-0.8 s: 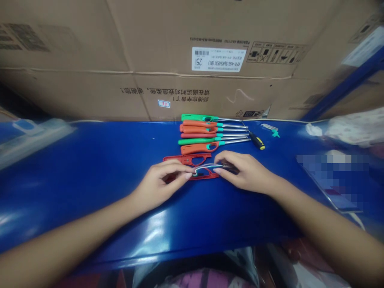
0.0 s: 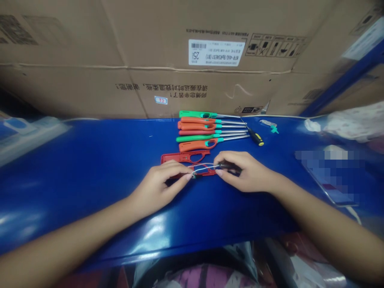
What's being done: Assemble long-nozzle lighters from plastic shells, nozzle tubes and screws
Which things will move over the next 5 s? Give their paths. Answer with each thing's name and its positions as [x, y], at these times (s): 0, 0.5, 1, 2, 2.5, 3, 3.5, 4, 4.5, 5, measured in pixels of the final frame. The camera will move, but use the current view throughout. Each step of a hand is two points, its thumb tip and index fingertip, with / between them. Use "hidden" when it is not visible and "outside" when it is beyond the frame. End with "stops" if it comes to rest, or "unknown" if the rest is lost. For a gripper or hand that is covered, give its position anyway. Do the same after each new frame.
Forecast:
metal nozzle tube with wires and green collar: [218, 166] [217, 166] [220, 175] [218, 170] stops
red plastic lighter shell half: [191, 171] [191, 171] [190, 170] [189, 171] [190, 171] [189, 171] [188, 174] [187, 176] [187, 176] [188, 182]
left hand: [191, 178]/[196, 177] [192, 179]/[194, 174] [184, 171]/[192, 166] [186, 172]/[192, 166] [187, 172]/[193, 167] [187, 169]/[194, 165] [189, 169]/[192, 166] [189, 168]/[191, 166] [188, 171]/[191, 169] [191, 183]/[195, 176]
right hand: [218, 173]/[216, 170] [219, 171]/[213, 166] [222, 170]/[219, 175] [224, 170]/[226, 170] [223, 169]/[226, 171] [214, 173]/[208, 167] [205, 176]/[205, 176] [205, 176]/[205, 178] [209, 173]/[207, 176] [207, 181]/[212, 182]

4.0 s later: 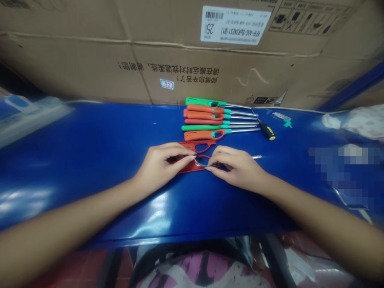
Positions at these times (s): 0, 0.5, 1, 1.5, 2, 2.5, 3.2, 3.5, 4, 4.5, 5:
left hand: [195, 158]/[197, 156] [193, 161]/[197, 159] [196, 173]/[200, 166] [198, 179]/[205, 169] [191, 175]/[196, 164] [194, 173]/[200, 163] [189, 168]/[200, 156] [190, 167]/[198, 160] [190, 165]/[202, 159] [189, 166]/[200, 165] [189, 167]/[202, 165]
right hand: [210, 168]/[210, 169] [215, 165]/[213, 167] [212, 173]/[217, 174] [215, 172]/[219, 172] [213, 173]/[218, 173] [214, 162]/[212, 162] [224, 156]/[223, 156] [218, 160]/[223, 162] [214, 166]/[205, 163] [213, 166]/[216, 168] [216, 163]/[211, 162]

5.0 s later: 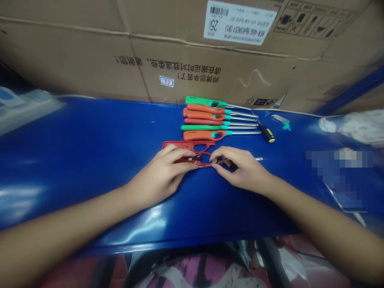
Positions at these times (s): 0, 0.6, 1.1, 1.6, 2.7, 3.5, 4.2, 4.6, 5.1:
metal nozzle tube with wires and green collar: [226, 163] [225, 161] [224, 161] [224, 161] [231, 160] stops
small green plastic trigger: [286, 126] [286, 126] [286, 126] [286, 126] [286, 126] [287, 126] [251, 139] [251, 135] [244, 136]
left hand: [189, 168]/[203, 167] [188, 169]/[201, 167] [188, 168]/[201, 167] [189, 168]/[202, 166] [188, 169]/[203, 166] [191, 179]/[210, 168] stops
right hand: [217, 165]/[212, 163] [217, 164]/[210, 164] [217, 165]/[208, 166] [216, 165]/[207, 166] [223, 162]/[213, 157] [281, 130]/[276, 127] [245, 132]/[240, 131] [238, 137]/[243, 136] [237, 140]/[240, 134]

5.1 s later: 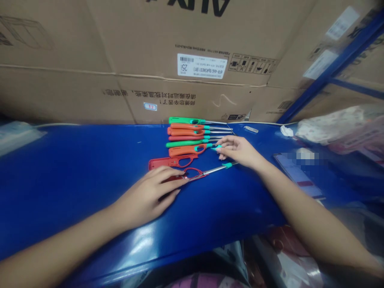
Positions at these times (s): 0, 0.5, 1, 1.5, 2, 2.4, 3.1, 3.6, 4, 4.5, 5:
metal nozzle tube with wires and green collar: [212, 170] [212, 171] [212, 170] [212, 171] [212, 171] [212, 171] [214, 175] [211, 176] [211, 178] stops
small green plastic trigger: [218, 148] [219, 150] [222, 147] [220, 151] [218, 156] [218, 156] [210, 153] [194, 174] [191, 177] [190, 178] [189, 179]
right hand: [214, 152]/[217, 146] [214, 155]/[222, 149] [214, 154]/[215, 151] [214, 156]/[210, 147] [216, 159]/[205, 149] [219, 157]/[223, 155] [213, 157]/[218, 158] [203, 174]/[200, 175] [199, 178]/[198, 181] [198, 179]/[198, 182] [200, 182]/[198, 185]

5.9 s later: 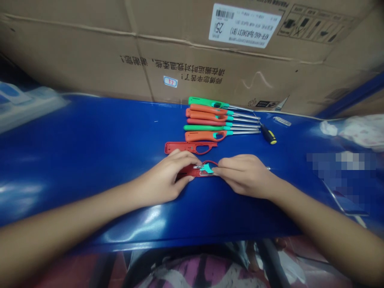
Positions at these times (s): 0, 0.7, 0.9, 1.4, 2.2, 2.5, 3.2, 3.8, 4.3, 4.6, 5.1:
left hand: [193, 175]/[203, 168] [193, 176]/[204, 168] [193, 175]/[203, 168] [194, 175]/[209, 164] [189, 179]/[210, 169] [186, 181]/[209, 169] [184, 182]/[208, 171] [186, 180]/[212, 173] [187, 181]/[210, 175] [187, 180]/[211, 174] [188, 179]/[209, 177]
right hand: [221, 173]/[214, 175] [220, 174]/[214, 176] [219, 174]/[214, 175] [220, 175]/[215, 174] [219, 175]/[215, 175] [220, 171]/[216, 174] [217, 178]/[207, 177] [224, 167]/[220, 166] [220, 176]/[219, 175] [219, 173]/[218, 172] [220, 174]/[216, 177]

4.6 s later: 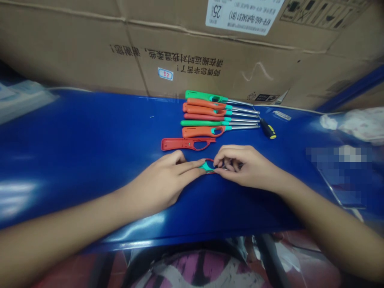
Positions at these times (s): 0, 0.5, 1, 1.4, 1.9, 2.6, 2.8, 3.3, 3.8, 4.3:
small clear plastic fuel tank: [282, 115] [282, 115] [282, 115] [282, 115] [282, 115] [282, 115] [282, 115] [286, 118] [294, 113] [213, 170]
left hand: [184, 177]/[209, 170] [186, 177]/[207, 174] [185, 176]/[209, 171] [185, 176]/[209, 172] [187, 176]/[210, 169] [187, 175]/[197, 166] [185, 177]/[194, 162] [184, 178]/[192, 159] [182, 175]/[193, 154] [200, 180]/[202, 157]
right hand: [218, 170]/[216, 169] [218, 170]/[214, 174] [218, 171]/[215, 175] [218, 171]/[215, 176] [217, 170]/[214, 174] [274, 112]/[274, 104] [280, 118]/[291, 105] [279, 121]/[277, 118] [281, 112]/[275, 110] [218, 162]/[211, 156]

